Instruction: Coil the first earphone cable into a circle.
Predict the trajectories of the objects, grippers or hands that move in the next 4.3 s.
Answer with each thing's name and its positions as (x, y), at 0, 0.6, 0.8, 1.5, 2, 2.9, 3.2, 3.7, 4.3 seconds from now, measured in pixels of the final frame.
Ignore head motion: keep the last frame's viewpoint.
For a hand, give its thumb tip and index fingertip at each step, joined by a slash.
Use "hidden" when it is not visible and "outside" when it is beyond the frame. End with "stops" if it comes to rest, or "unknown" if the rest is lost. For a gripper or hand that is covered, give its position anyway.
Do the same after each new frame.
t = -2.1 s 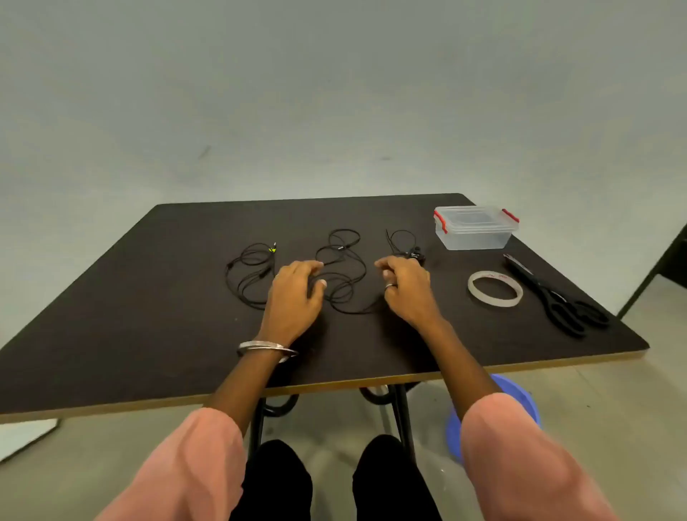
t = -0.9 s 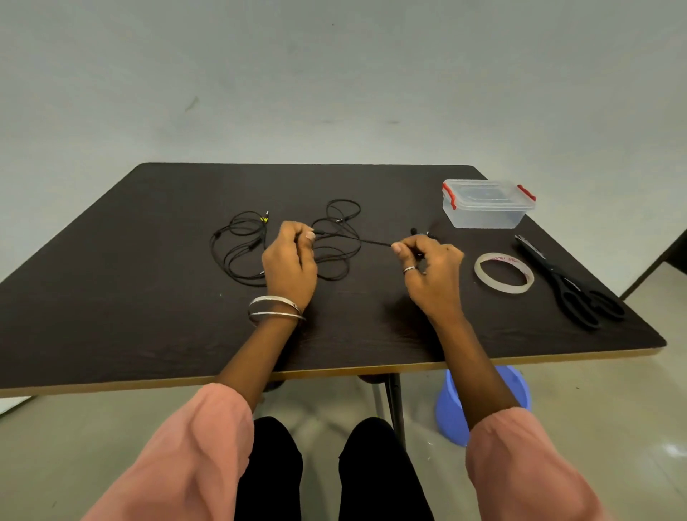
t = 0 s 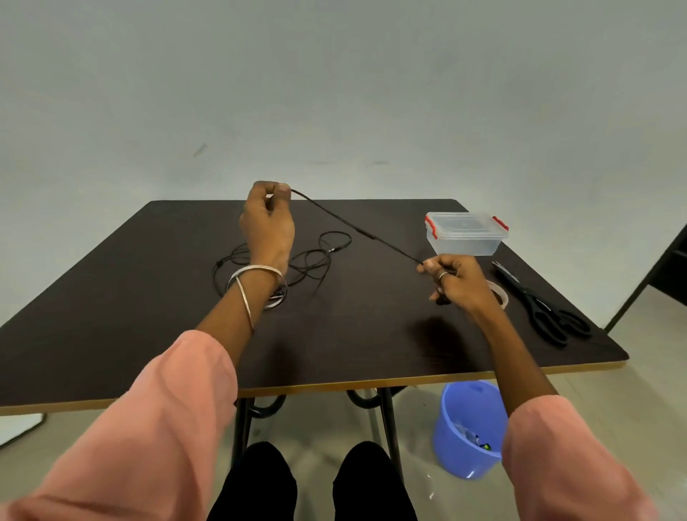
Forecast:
black earphones with yellow-tagged plug: (349, 224) (356, 188) (357, 198) (375, 211) (353, 231) (347, 229) (377, 211) (351, 261) (373, 245)
left hand: (282, 184)/(285, 193) (333, 163)/(341, 179) (320, 160)/(326, 176) (326, 231)/(326, 240) (340, 210)/(341, 222) (333, 217)/(338, 234) (306, 232)/(314, 244) (329, 216)/(335, 229) (312, 232)/(319, 240)
right hand: (427, 262)/(420, 268) (356, 220)/(353, 225) (393, 238)/(384, 247) (444, 202)/(432, 200) (345, 235)/(347, 212) (337, 242)/(338, 230) (426, 212)/(423, 205) (358, 258)/(356, 199) (394, 201)/(386, 202)

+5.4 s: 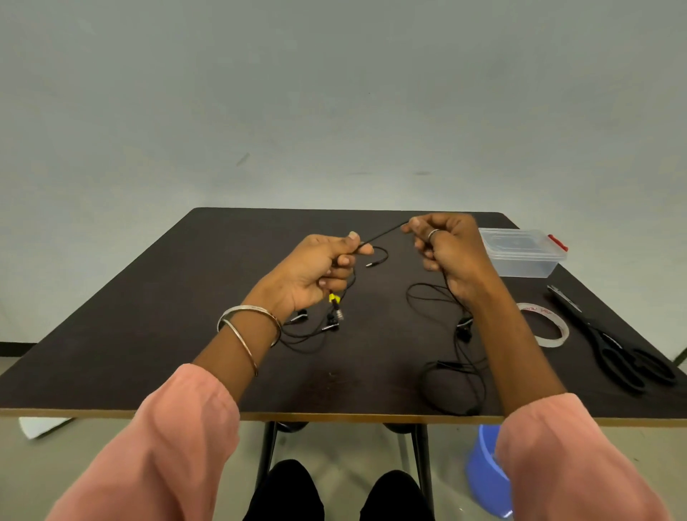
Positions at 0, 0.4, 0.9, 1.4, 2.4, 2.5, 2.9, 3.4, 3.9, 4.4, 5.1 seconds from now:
black earphones with yellow-tagged plug: (440, 281) (433, 309) (418, 318) (455, 314) (444, 312) (444, 311) (415, 328) (425, 325) (425, 303) (357, 282) (387, 284)
left hand: (358, 235)/(370, 254) (365, 255)/(369, 264) (368, 251)/(379, 261) (376, 265)/(393, 246) (390, 311)/(403, 279) (390, 310)/(406, 279) (370, 257)/(381, 231) (366, 281)/(367, 252) (394, 296)/(411, 267) (343, 236)/(350, 217) (393, 287)/(407, 263)
right hand: (414, 222)/(403, 231) (420, 253)/(408, 245) (390, 252)/(376, 260) (385, 291)/(377, 304) (387, 240)/(392, 245) (388, 234)/(390, 237) (383, 286)/(370, 296) (388, 282)/(385, 287) (391, 230)/(395, 239) (367, 302)/(360, 307) (388, 240)/(393, 240)

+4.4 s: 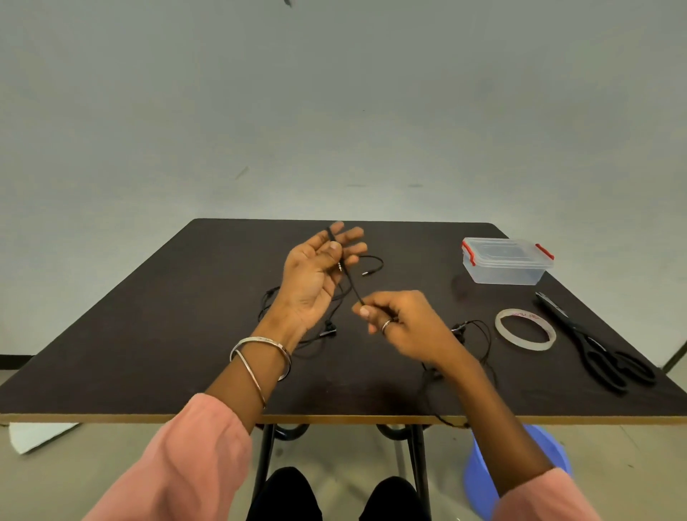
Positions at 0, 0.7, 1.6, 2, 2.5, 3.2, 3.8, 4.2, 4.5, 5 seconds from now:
black earphones with yellow-tagged plug: (354, 288) (382, 289) (346, 302) (377, 309) (382, 295) (341, 296) (371, 291) (373, 289) (350, 273) (345, 297)
left hand: (341, 245)/(347, 227) (388, 293)/(401, 269) (338, 266)/(345, 257) (372, 293)/(386, 285) (371, 287)/(396, 283) (336, 265)/(347, 255) (365, 289)/(386, 285) (361, 278)/(388, 280) (339, 254)/(359, 242) (346, 271)/(364, 272)
right hand: (363, 308)/(356, 313) (383, 248)/(387, 248) (366, 327)/(356, 325) (397, 253)/(387, 251) (401, 260)/(393, 265) (371, 340)/(355, 334) (392, 250)/(386, 252) (391, 257)/(386, 262) (373, 312)/(359, 311) (355, 318)/(350, 316)

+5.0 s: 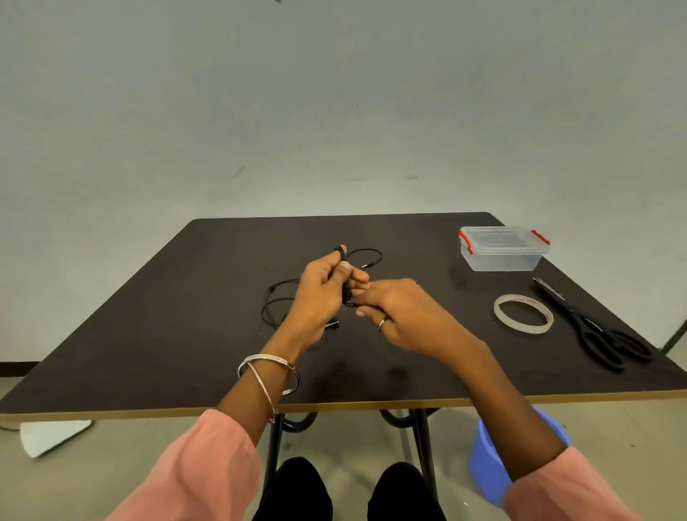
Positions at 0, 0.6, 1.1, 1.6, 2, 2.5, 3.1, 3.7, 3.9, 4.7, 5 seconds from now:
black earphones with yellow-tagged plug: (346, 288) (369, 320) (368, 301) (373, 313) (372, 310) (376, 313) (383, 308) (386, 309) (402, 307) (430, 315) (429, 314)
left hand: (345, 262)/(363, 263) (370, 291)/(387, 312) (350, 270)/(359, 287) (357, 284)/(368, 301) (352, 287)/(367, 301) (363, 281)/(371, 301) (365, 286)/(378, 298) (366, 282)/(379, 294) (380, 285)/(391, 291) (411, 297)/(411, 297) (411, 293)/(410, 295)
right hand: (356, 308)/(351, 306) (388, 290)/(372, 280) (376, 282)/(363, 280) (375, 302)/(369, 300) (375, 301)/(374, 283) (374, 304)/(365, 295) (387, 305)/(372, 296) (399, 317)/(391, 288) (412, 311)/(404, 287) (441, 313)/(436, 302) (435, 314)/(432, 301)

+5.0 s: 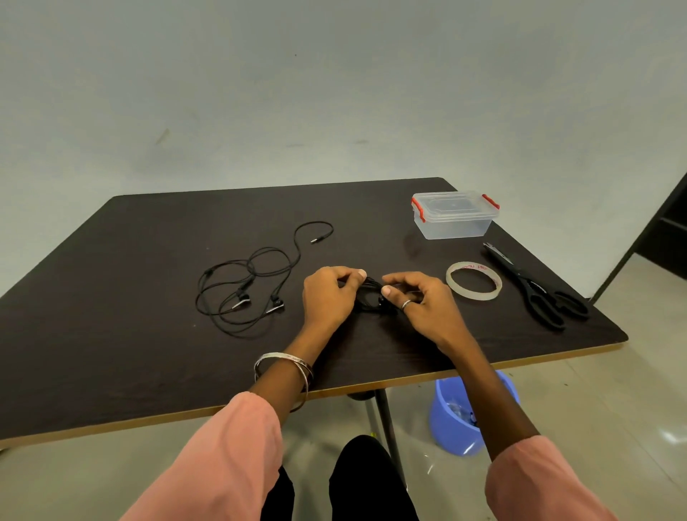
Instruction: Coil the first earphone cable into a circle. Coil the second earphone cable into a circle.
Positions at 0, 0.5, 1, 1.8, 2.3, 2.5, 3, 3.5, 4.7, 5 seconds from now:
black earphones with yellow-tagged plug: (372, 295) (374, 298) (372, 303) (239, 343) stops
black earphones with silver earbuds: (253, 279) (253, 279) (253, 279) (253, 279) (256, 270) (267, 271) (244, 253) (255, 246) (199, 264) (220, 265)
left hand: (361, 268)/(361, 270) (358, 283)/(357, 274) (363, 278)/(362, 270) (328, 250)/(332, 251) (270, 296)/(264, 298) (243, 275)/(246, 283) (147, 206)/(156, 206) (225, 204)/(244, 206) (128, 160)/(163, 147) (157, 135)/(175, 140)
right hand: (386, 289)/(383, 275) (409, 292)/(388, 279) (400, 290)/(382, 277) (413, 271)/(400, 266) (325, 287)/(316, 270) (283, 297)/(275, 260) (290, 229)/(282, 231) (243, 168)/(242, 173) (251, 212)/(244, 195) (185, 209)/(193, 203)

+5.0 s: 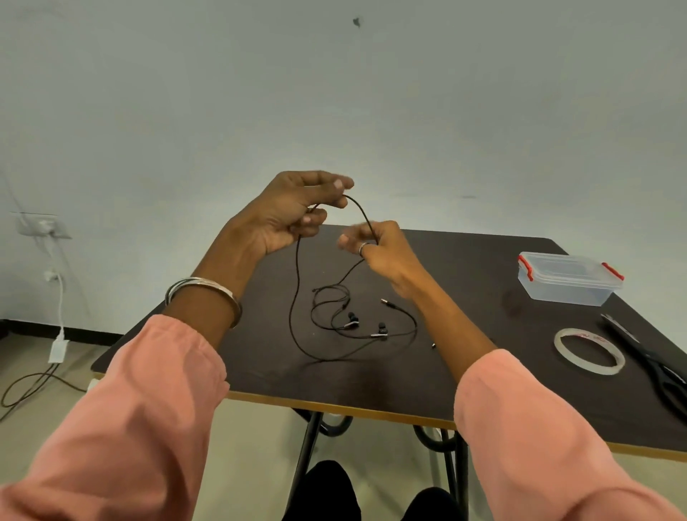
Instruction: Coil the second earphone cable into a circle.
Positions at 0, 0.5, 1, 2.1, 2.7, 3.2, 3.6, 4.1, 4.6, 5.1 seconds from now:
black earphones with silver earbuds: (338, 288) (353, 288) (360, 290) (364, 296) (382, 294) (365, 306) (369, 291) (355, 285) (363, 286) (359, 300)
left hand: (341, 187)/(349, 191) (270, 210)/(260, 200) (323, 192)/(336, 215) (337, 224)/(343, 242) (308, 254)/(313, 273) (329, 246)/(328, 267) (297, 250)/(299, 276) (322, 225)/(318, 244) (325, 232)/(325, 257) (284, 243)/(290, 266)
right hand: (338, 240)/(340, 236) (379, 227)/(373, 225) (368, 219)/(369, 212) (377, 283)/(377, 233) (414, 219)/(408, 222) (335, 269)/(329, 246) (414, 234)/(404, 238) (326, 249)/(341, 213) (370, 212)/(364, 213) (407, 246)/(410, 237)

